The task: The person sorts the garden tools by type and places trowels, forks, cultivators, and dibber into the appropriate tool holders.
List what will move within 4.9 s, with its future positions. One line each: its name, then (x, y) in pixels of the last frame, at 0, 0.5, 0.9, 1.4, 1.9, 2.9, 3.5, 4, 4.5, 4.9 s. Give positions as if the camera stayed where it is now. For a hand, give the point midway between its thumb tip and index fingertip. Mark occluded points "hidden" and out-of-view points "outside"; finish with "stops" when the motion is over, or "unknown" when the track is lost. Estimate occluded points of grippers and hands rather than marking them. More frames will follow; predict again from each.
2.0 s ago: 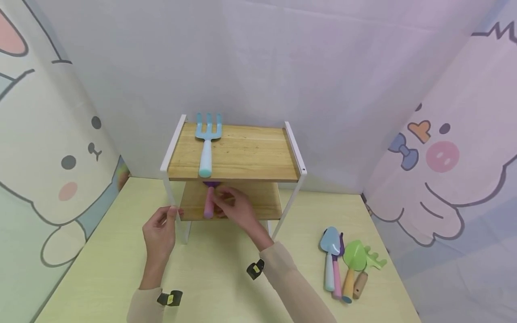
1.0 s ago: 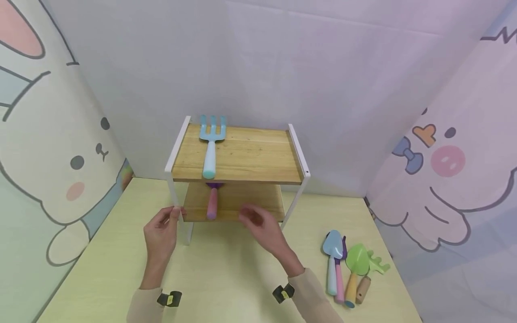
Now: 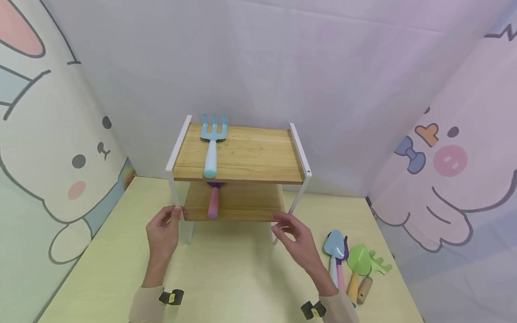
light blue trowel: (334, 259) (334, 259) (334, 259) (334, 259) (334, 259) (334, 259) (332, 258) (327, 254) stops
right hand: (274, 225) (285, 232) (291, 236) (296, 243) (303, 253) (327, 264) (335, 273) (331, 275) (329, 274) (327, 274)

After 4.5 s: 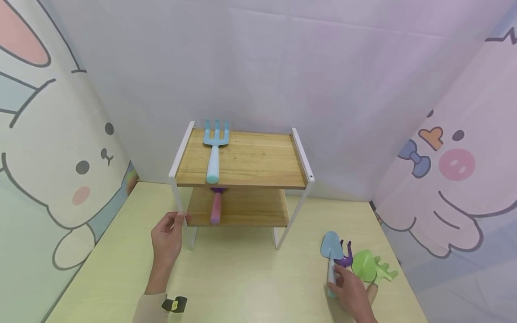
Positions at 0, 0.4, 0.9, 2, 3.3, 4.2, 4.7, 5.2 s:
light blue trowel: (331, 260) (329, 260) (325, 263) (327, 264) (327, 259) (319, 261) (313, 261) (301, 258)
right hand: (334, 280) (331, 281) (327, 283) (330, 284) (330, 282) (322, 285) (315, 285) (303, 282)

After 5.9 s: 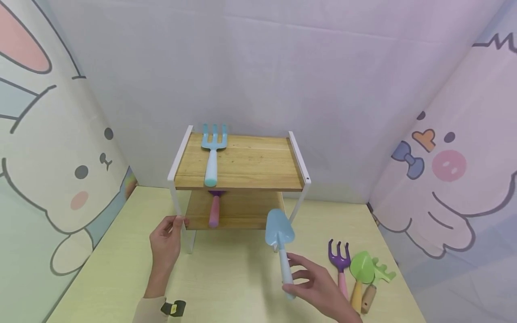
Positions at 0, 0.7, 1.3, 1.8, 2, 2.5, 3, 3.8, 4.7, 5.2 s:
light blue trowel: (282, 250) (277, 240) (269, 230) (264, 223) (262, 220) (258, 214) (253, 210) (248, 206) (243, 201) (244, 201)
right hand: (285, 276) (278, 264) (270, 252) (265, 245) (262, 242) (258, 233) (252, 227) (245, 219) (241, 210) (243, 209)

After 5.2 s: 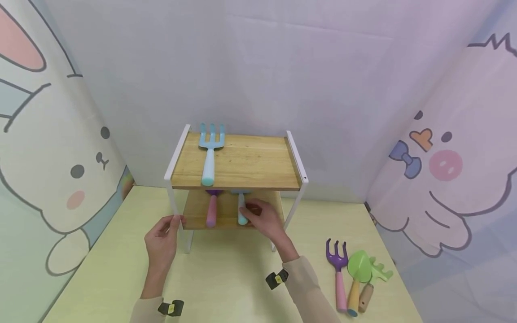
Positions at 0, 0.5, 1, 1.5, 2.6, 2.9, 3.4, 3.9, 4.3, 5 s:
right hand: (241, 208) (247, 210) (252, 217) (261, 223) (283, 247) (292, 250) (304, 256) (317, 260) (328, 264) (340, 276)

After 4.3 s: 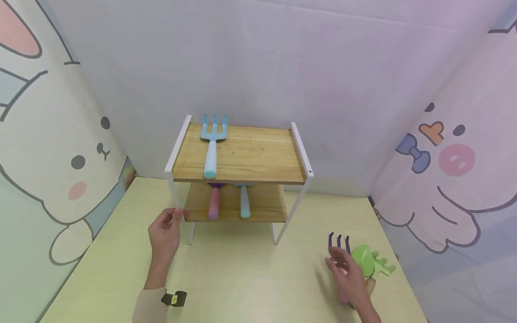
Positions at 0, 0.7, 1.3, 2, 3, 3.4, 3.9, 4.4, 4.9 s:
purple cultivator with pink handle: (339, 246) (339, 246) (339, 264) (340, 262) (337, 255) (337, 252) (338, 252) hidden hidden
right hand: (330, 258) (343, 270) (344, 276) (341, 274) (339, 265) (341, 262) (342, 259) (341, 255) (339, 254)

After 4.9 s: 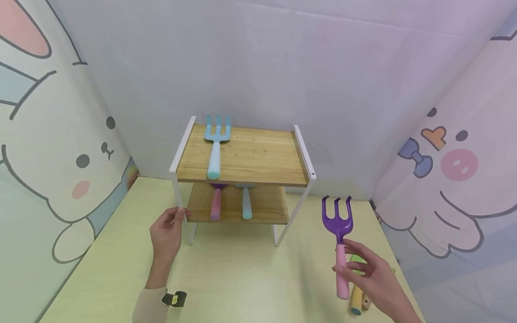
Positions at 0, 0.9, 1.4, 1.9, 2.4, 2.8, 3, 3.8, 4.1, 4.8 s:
purple cultivator with pink handle: (340, 244) (333, 242) (321, 237) (309, 227) (299, 217) (292, 208) (289, 205) (278, 186) (271, 179) (265, 164)
right hand: (340, 257) (333, 257) (322, 254) (311, 245) (303, 235) (295, 226) (292, 222) (280, 199) (273, 191) (264, 172)

